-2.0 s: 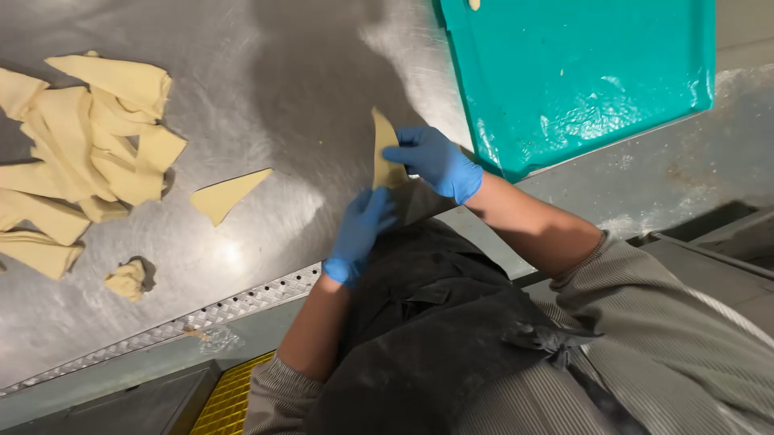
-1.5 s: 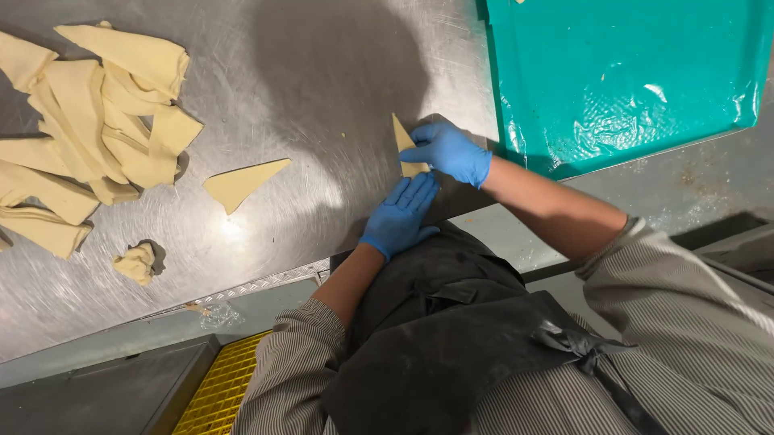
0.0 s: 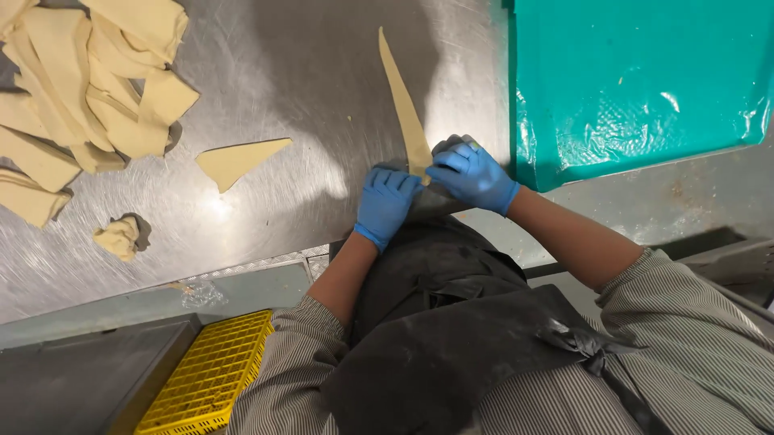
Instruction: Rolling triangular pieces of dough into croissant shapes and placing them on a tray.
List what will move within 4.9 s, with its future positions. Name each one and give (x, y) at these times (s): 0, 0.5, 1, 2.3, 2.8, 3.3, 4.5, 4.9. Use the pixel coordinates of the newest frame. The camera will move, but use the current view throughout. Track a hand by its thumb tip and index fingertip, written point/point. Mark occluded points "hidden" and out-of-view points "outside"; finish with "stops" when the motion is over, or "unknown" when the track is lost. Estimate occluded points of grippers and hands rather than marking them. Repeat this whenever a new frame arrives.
dough triangle rolled into a croissant: (409, 121) (408, 118) (413, 132) (496, 295) (504, 306) (503, 305) (520, 296) (501, 288)
left hand: (417, 188)/(415, 180) (422, 205)/(413, 170) (395, 195)/(375, 163) (420, 291)/(426, 271) (391, 302)/(393, 278) (422, 300)/(427, 276) (433, 277)/(433, 261) (441, 276)/(441, 261)
right hand: (436, 185)/(431, 172) (430, 195)/(425, 164) (423, 213)/(415, 182) (517, 261)/(484, 238) (517, 276)/(481, 242) (510, 275)/(477, 242) (516, 274)/(482, 230) (504, 262)/(474, 221)

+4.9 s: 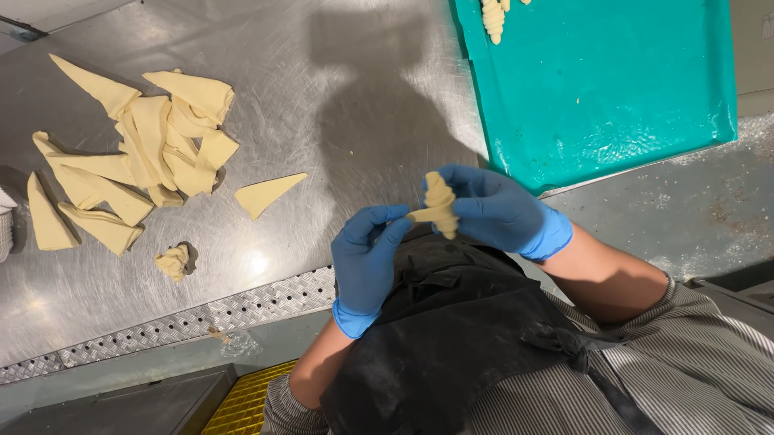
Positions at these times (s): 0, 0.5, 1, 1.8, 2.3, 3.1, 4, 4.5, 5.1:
dough triangle rolled into a croissant: (439, 207) (434, 210) (547, 14) (521, 11) (505, 9) stops
dough triangle rolled into a croissant: (265, 193) (265, 193) (265, 193) (288, 183) (375, 173) (380, 156) (378, 144) stops
left hand: (405, 224)/(405, 212) (408, 218)/(413, 206) (312, 215)/(311, 200) (275, 191)/(262, 194) (353, 200)/(360, 191) (416, 229)/(408, 185) (420, 228)/(412, 183) (420, 227)/(413, 184) (384, 205)/(374, 185)
right hand: (459, 205)/(434, 178) (452, 204)/(427, 192) (558, 9)/outside (514, 17)/outside (371, 150)/(359, 150) (367, 160)/(367, 149) (350, 87)/(351, 83) (355, 71)/(354, 72) (386, 153)/(374, 134)

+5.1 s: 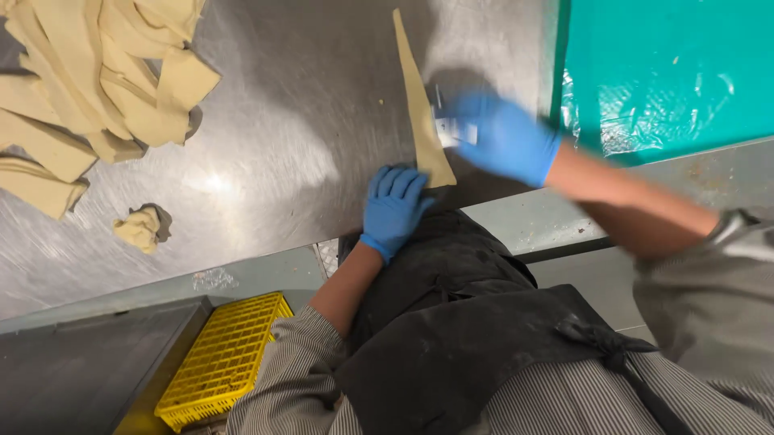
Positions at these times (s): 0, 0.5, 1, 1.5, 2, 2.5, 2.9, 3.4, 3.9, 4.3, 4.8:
dough triangle rolled into a croissant: (422, 121) (428, 130) (424, 130) (419, 123) (420, 132) (440, 156) (492, 232) (584, 274) (627, 266) (624, 268) (618, 262)
left hand: (432, 198)/(424, 176) (425, 194)/(428, 187) (440, 225)/(439, 191) (432, 199)/(422, 165) (382, 212)/(359, 183) (403, 190)/(384, 153) (443, 240)/(449, 223) (527, 301)/(538, 271) (530, 282)/(540, 256) (539, 275)/(547, 252) (534, 270)/(537, 246)
right hand: (453, 147)/(443, 123) (461, 189)/(449, 182) (444, 218)/(443, 186) (440, 200)/(434, 167) (429, 209)/(420, 177) (440, 169)/(430, 148) (523, 220)/(501, 194) (598, 279)/(567, 245) (676, 276)/(622, 228) (677, 297)/(615, 244) (645, 278)/(600, 233)

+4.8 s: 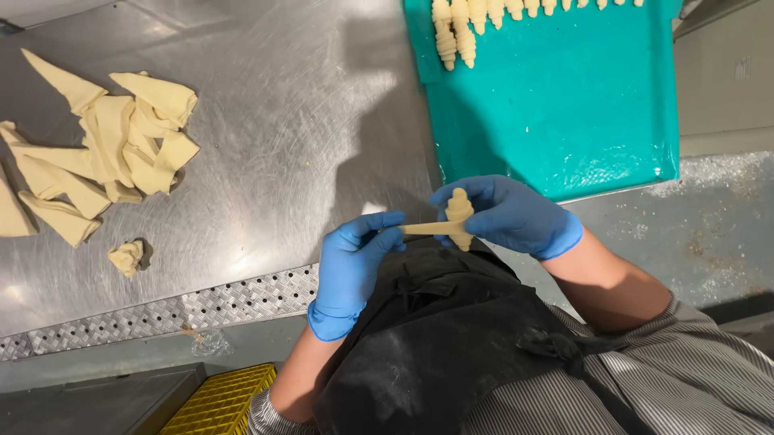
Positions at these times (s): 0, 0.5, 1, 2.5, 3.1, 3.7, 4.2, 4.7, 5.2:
dough triangle rolled into a croissant: (466, 43) (466, 43) (466, 43) (466, 43) (466, 43) (502, 31) (495, 37) (488, 44) (488, 44)
dough triangle rolled into a croissant: (456, 222) (432, 221) (451, 202) outside hidden hidden outside stops
rolled raw croissant: (445, 46) (445, 46) (445, 46) (445, 46) (445, 46) (482, 31) (486, 54) (485, 81) (485, 81)
rolled raw croissant: (441, 13) (441, 13) (441, 13) (441, 13) (441, 13) (441, 13) (441, 13) (475, 4) (478, 8)
rolled raw croissant: (460, 12) (460, 12) (460, 12) (460, 12) (460, 12) (460, 12) (460, 12) (472, 7) (484, 2)
left hand: (395, 234)/(399, 217) (411, 227)/(415, 215) (419, 215)/(430, 201) (371, 193)/(379, 180) (369, 184)/(377, 173) (369, 180)/(379, 169) (364, 189)/(373, 179) stops
right hand: (470, 229)/(441, 201) (454, 228)/(423, 202) (464, 203)/(441, 184) (487, 35)/outside outside (485, 49)/(495, 33) (497, 60)/(501, 47) (469, 25)/outside (475, 21)/outside

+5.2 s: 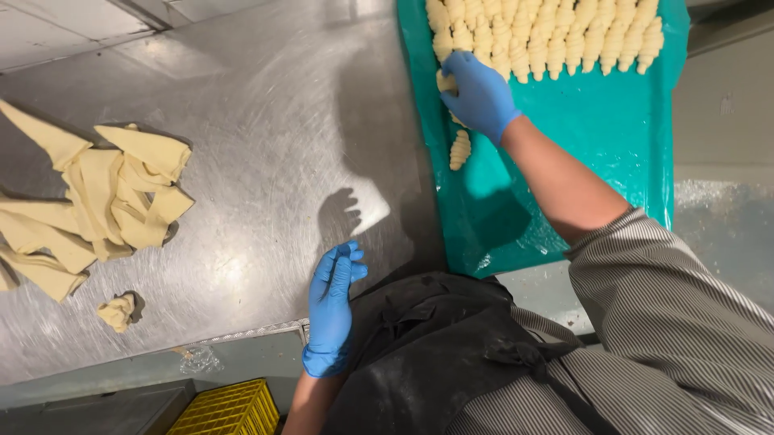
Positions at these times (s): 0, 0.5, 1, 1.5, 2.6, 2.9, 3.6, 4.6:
dough triangle rolled into a croissant: (457, 117) (457, 117) (457, 117) (457, 117) (457, 117) (457, 117) (449, 91) (452, 100)
dough triangle rolled into a croissant: (487, 96) (487, 96) (487, 96) (487, 96) (485, 89) (487, 85) hidden (470, 97)
rolled raw croissant: (460, 150) (460, 150) (460, 150) (460, 150) (460, 150) (460, 150) (460, 150) (484, 90)
left hand: (342, 260)/(352, 245) (341, 257)/(352, 243) (345, 256)/(355, 241) (342, 255)/(351, 241) (352, 247)/(361, 235) (353, 249)/(362, 236) (355, 252)/(364, 240) (359, 251)/(370, 240)
right hand: (445, 88)/(451, 67) (459, 75)/(465, 49) (458, 83)/(460, 61) (469, 71)/(477, 58) (469, 110)/(480, 91) (467, 94)/(477, 78) (441, 100)/(457, 82) (483, 95)/(496, 80)

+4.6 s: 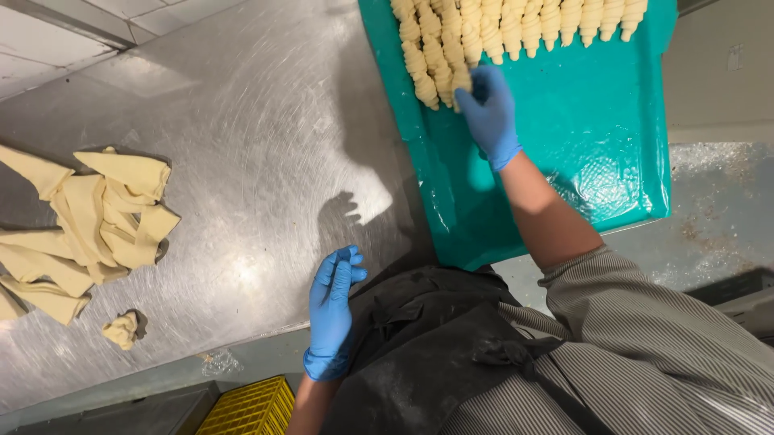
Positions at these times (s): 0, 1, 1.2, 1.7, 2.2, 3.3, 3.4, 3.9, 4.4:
flat dough triangle: (157, 224) (157, 224) (157, 224) (157, 224) (157, 224) (186, 236) (220, 258) (289, 264) (312, 248)
rolled raw croissant: (461, 85) (466, 79) (470, 78) (458, 79) hidden (401, 144) (401, 144) hidden hidden
left hand: (343, 264)/(354, 251) (343, 264)/(354, 253) (343, 264)/(355, 252) (344, 265)/(354, 251) (341, 272)/(352, 259) (196, 244)/(183, 239) (228, 254)/(227, 243) (267, 248)/(283, 258) (325, 259)/(324, 249)
right hand: (461, 88)/(473, 71) (459, 87)/(471, 60) (467, 82)/(475, 59) (451, 86)/(461, 60) (425, 123)/(441, 74) (361, 254)/(357, 238) (321, 265)/(314, 246) (317, 256)/(313, 243) (304, 231)/(301, 227)

